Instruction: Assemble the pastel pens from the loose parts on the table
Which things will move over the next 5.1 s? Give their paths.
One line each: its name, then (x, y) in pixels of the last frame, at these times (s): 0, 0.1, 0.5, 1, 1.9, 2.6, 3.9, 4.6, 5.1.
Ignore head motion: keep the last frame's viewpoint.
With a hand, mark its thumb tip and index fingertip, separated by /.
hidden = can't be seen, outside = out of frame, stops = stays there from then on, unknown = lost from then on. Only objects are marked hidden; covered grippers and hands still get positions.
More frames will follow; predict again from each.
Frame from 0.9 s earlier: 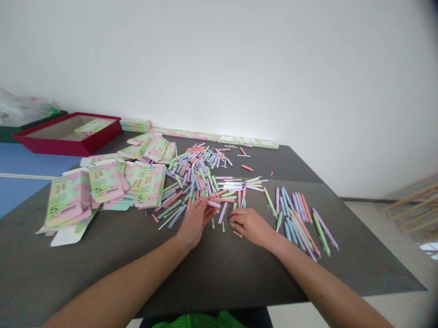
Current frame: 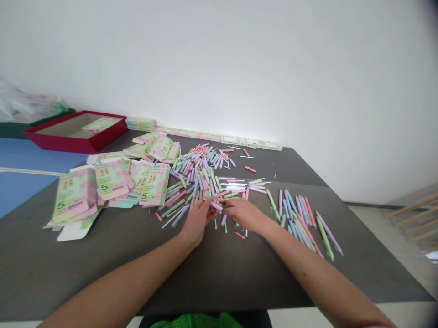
purple pen barrel: (224, 218) (227, 220) (225, 222) (254, 218) (289, 245) (304, 254) (285, 217) stops
purple pen grip section: (217, 206) (217, 207) (217, 207) (218, 207) (225, 215) (227, 226) (216, 232) stops
white ink refill: hidden hidden hidden hidden hidden hidden hidden (248, 177) (278, 197)
left hand: (213, 199)/(215, 202) (214, 199)/(216, 202) (214, 199)/(216, 202) (214, 200)/(216, 204) (222, 205)/(224, 208) (223, 210)/(225, 217) (231, 188)/(229, 189) (250, 177)/(247, 184) (280, 202)/(276, 205)
right hand: (229, 215)/(224, 216) (229, 216)/(225, 216) (227, 219)/(226, 221) (254, 221)/(249, 218) (273, 243)/(271, 238) (280, 248)/(281, 243) (272, 223)/(272, 221) (270, 220)/(270, 220) (269, 219)/(264, 212)

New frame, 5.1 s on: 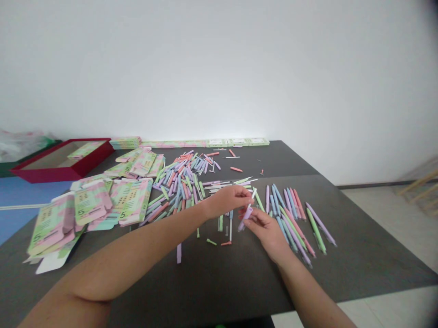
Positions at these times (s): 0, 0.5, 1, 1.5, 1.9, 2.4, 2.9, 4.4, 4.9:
purple pen barrel: (245, 218) (251, 218) (252, 219) (251, 220) (252, 218) (253, 225) (254, 226) (245, 231) (244, 231)
white ink refill: (253, 197) (254, 198) (257, 198) (257, 197) (258, 197) (259, 207) (256, 212) (255, 218) (221, 212)
left hand: (254, 202)/(252, 205) (217, 177)/(217, 172) (219, 186)/(220, 187) (211, 189)/(212, 191) (217, 183)/(216, 185) (245, 226)/(243, 216) (242, 225)/(241, 213) (234, 212)/(238, 216) (203, 195)/(205, 198)
right hand: (244, 222)/(240, 215) (250, 221)/(246, 214) (250, 222)/(247, 216) (251, 222)/(247, 217) (251, 221)/(248, 214) (252, 227)/(251, 222) (252, 229)/(250, 222) (243, 234)/(240, 229) (245, 235)/(240, 232)

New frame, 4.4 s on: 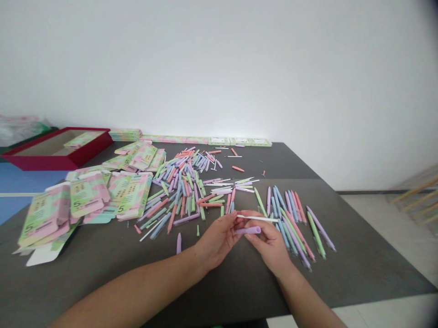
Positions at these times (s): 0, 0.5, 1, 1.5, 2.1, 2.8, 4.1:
purple pen barrel: (248, 231) (247, 231) (254, 244) (243, 237) (237, 224) (238, 226) (240, 227)
purple pen grip section: (179, 243) (179, 243) (179, 243) (179, 243) (179, 243) (179, 243) (191, 211)
white ink refill: (259, 219) (225, 211) (237, 230) (235, 232) (229, 214) stops
left hand: (237, 212)/(241, 217) (207, 193)/(209, 196) (218, 220)/(222, 220) (232, 231)/(234, 230) (226, 205)/(227, 211) (198, 211)/(202, 209) (186, 208)/(191, 211)
right hand: (246, 235)/(243, 229) (248, 236)/(242, 232) (250, 244)/(246, 241) (244, 241)/(240, 237) (239, 230)/(232, 225) stops

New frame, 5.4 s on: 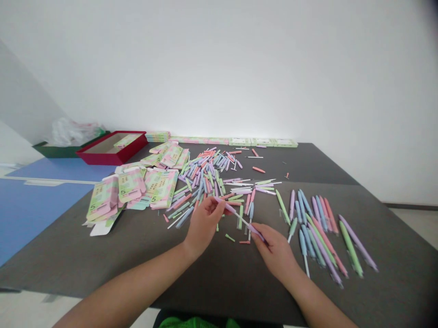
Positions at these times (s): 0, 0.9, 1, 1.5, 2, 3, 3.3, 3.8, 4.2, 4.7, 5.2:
purple pen barrel: (258, 234) (253, 229) (252, 228) (259, 232) (264, 234) (270, 226) (268, 225) (269, 218) (278, 207) (271, 216) (310, 225)
purple pen grip section: (226, 206) (241, 215) (241, 215) (233, 211) (236, 214) (261, 218) (260, 216) (261, 216) (261, 216) (261, 214) (260, 212)
white ink refill: (243, 220) (245, 221) (245, 221) (246, 221) (247, 214) hidden hidden hidden hidden hidden (270, 211)
small purple pen plunger: hidden hidden hidden hidden hidden (263, 229) (257, 227) (256, 226) (256, 226) (254, 229) (255, 223)
left hand: (229, 204)/(230, 209) (246, 217)/(249, 225) (247, 217)/(248, 224) (238, 210)/(238, 213) (234, 211)/(237, 213) (263, 215)/(264, 214) (263, 214)/(264, 214) (265, 213)/(265, 210) (265, 213)/(265, 213) (268, 215)/(264, 219) (259, 210)/(262, 210)
right hand: (254, 235)/(247, 229) (256, 233)/(245, 231) (256, 234)/(246, 229) (255, 231)/(248, 227) (266, 239)/(254, 230) (281, 223)/(278, 231) (278, 222)/(277, 228) (271, 222)/(249, 215) (293, 189)/(261, 203) (290, 202)/(257, 206) (292, 224)/(291, 216)

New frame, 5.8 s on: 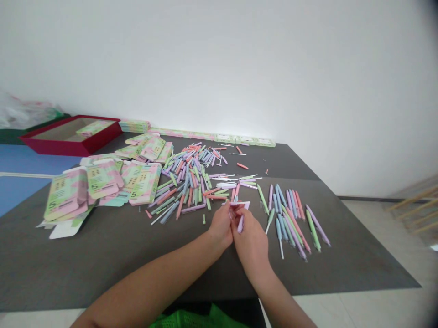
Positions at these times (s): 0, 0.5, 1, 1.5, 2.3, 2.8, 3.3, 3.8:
purple pen barrel: (242, 220) (237, 218) (239, 220) (270, 237) (251, 234) (249, 237) (255, 244) (256, 250)
purple pen grip section: (233, 204) (232, 206) (233, 206) (208, 217) (201, 220) (195, 223) stops
white ink refill: (244, 203) (242, 204) (242, 204) (216, 227) (195, 254) hidden hidden hidden
small purple pen plunger: (235, 216) (231, 218) (232, 217) (254, 231) (236, 234) (233, 234) (236, 239) (234, 248)
left hand: (232, 202)/(238, 204) (230, 203)/(233, 208) (231, 205)/(237, 205) (206, 211)/(209, 218) (207, 225)/(204, 217) (232, 234)/(230, 237) (225, 227)/(222, 230) (228, 245)/(228, 244)
right hand: (235, 220)/(236, 215) (234, 217)/(232, 215) (236, 220)/(232, 218) (257, 236)/(257, 237) (238, 236)/(242, 235) (235, 239)/(241, 237) (239, 246)/(243, 247) (240, 256)/(242, 256)

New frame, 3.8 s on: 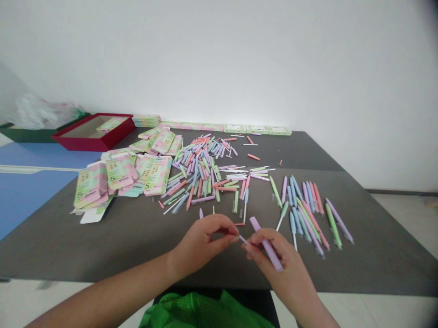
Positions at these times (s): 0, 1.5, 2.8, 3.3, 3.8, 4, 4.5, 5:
purple pen barrel: (266, 243) (266, 242) (272, 239) (263, 242) (263, 241) (259, 239) (263, 232) (260, 234)
small purple pen plunger: (243, 240) (239, 223) (238, 221) (243, 229) (239, 222) (236, 217) (241, 221) (242, 229)
left hand: (236, 237)/(236, 236) (243, 225)/(242, 221) (235, 220)/(238, 211) (243, 227)/(245, 218) (238, 220)/(239, 212) (238, 219)/(241, 211) (240, 225)/(242, 215) (237, 230)/(245, 221)
right hand: (248, 248)/(251, 249) (268, 247)/(262, 247) (276, 245)/(269, 245) (260, 246)/(254, 245) (261, 243)/(255, 244) (257, 241)/(251, 243) (270, 234)/(263, 237) (269, 234)/(262, 238)

